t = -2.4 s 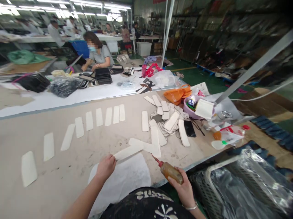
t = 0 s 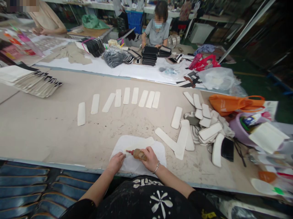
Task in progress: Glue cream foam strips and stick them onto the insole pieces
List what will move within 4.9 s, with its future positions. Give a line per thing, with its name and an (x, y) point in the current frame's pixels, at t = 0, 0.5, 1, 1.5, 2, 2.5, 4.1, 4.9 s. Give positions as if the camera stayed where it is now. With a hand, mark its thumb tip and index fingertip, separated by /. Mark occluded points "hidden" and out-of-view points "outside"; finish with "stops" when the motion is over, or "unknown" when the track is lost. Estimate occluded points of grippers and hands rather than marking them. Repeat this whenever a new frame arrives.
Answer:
amber glue squeeze bottle with red nozzle: (139, 155) (148, 155) (157, 151) (158, 149) (162, 144) (156, 152) hidden (160, 148)
right hand: (142, 158)/(140, 152) (151, 159)/(149, 152) (160, 155)/(159, 148) (161, 153)/(160, 146) (164, 148)/(164, 141) (158, 156)/(158, 149) unknown

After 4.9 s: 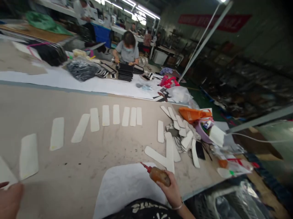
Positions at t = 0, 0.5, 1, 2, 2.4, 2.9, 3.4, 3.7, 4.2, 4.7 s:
amber glue squeeze bottle with red nozzle: (159, 176) (178, 184) (194, 194) (152, 187) (146, 191) (162, 172) (149, 194) (163, 178) (146, 196) (163, 176)
cream foam strip: (157, 156) (157, 156) (157, 157) (134, 178) stops
right hand: (159, 182)/(163, 172) (179, 189)/(182, 182) (196, 199)/(198, 193) (154, 193)/(154, 183) (149, 194)/(146, 185) (164, 176)/(163, 168) (154, 196)/(150, 189) (164, 182)/(163, 174) (150, 200)/(146, 191) (166, 180)/(164, 173)

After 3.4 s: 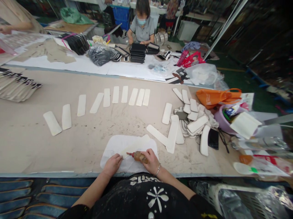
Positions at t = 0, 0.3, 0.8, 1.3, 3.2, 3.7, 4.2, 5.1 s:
amber glue squeeze bottle with red nozzle: (140, 157) (155, 149) (137, 158) (156, 148) hidden (148, 148) (161, 152) (186, 169)
cream foam strip: (135, 147) (135, 146) (136, 146) (134, 146) (81, 131) (85, 123) stops
left hand: (122, 159)/(123, 160) (122, 159)/(123, 160) (122, 159)/(123, 160) (122, 158)/(123, 160) (61, 143)/(64, 144) (69, 133)/(69, 134) (92, 131)/(92, 133) (151, 131)/(149, 133)
right hand: (144, 160)/(141, 154) (156, 153)/(155, 146) (140, 162)/(137, 154) (159, 152)/(157, 145) unknown

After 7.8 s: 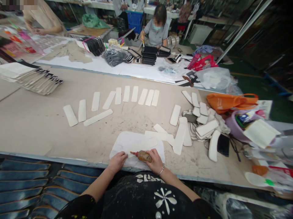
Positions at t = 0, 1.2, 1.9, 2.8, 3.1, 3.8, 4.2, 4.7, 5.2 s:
amber glue squeeze bottle with red nozzle: (144, 156) (143, 157) (162, 150) (167, 150) (159, 152) (159, 152) (156, 150) (145, 157) (164, 144)
right hand: (146, 160)/(145, 153) (144, 162)/(144, 154) (162, 154)/(166, 148) (169, 153)/(169, 147) (161, 156)/(161, 150) (161, 156)/(161, 149) (158, 155)/(158, 148) (149, 159)/(146, 153) (166, 148)/(166, 141)

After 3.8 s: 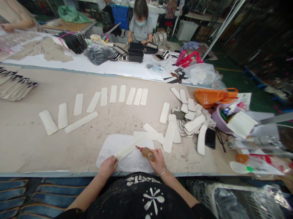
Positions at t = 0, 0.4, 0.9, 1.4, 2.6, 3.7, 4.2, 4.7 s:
amber glue squeeze bottle with red nozzle: (147, 153) (144, 152) (133, 160) (152, 144) (152, 148) hidden hidden (148, 143)
cream foam strip: (130, 148) (128, 148) (128, 147) (128, 147) (125, 146) (5, 140) (23, 136) (26, 137)
left hand: (117, 160)/(116, 163) (117, 160)/(116, 164) (117, 161)/(116, 164) (117, 160)/(116, 163) (111, 159)/(111, 161) (18, 149)/(23, 152) (38, 146)/(40, 147) unknown
right hand: (150, 157)/(149, 150) (146, 156)/(146, 149) (137, 162)/(133, 156) (154, 148)/(154, 142) (152, 152)/(155, 145) unknown

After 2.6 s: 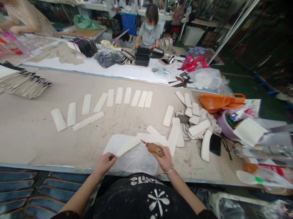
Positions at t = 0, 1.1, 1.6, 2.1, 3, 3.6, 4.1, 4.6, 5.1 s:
amber glue squeeze bottle with red nozzle: (155, 150) hidden hidden (151, 144) (179, 165) (179, 168) (178, 164) (151, 151) (129, 149)
cream foam strip: (128, 146) (27, 134) (41, 132) stops
cream foam strip: (152, 138) (152, 138) (152, 138) (152, 138) (151, 136) (145, 143) (143, 144) (131, 140) (135, 140)
left hand: (114, 158)/(114, 160) (31, 143)/(35, 146) (48, 141)/(49, 143) unknown

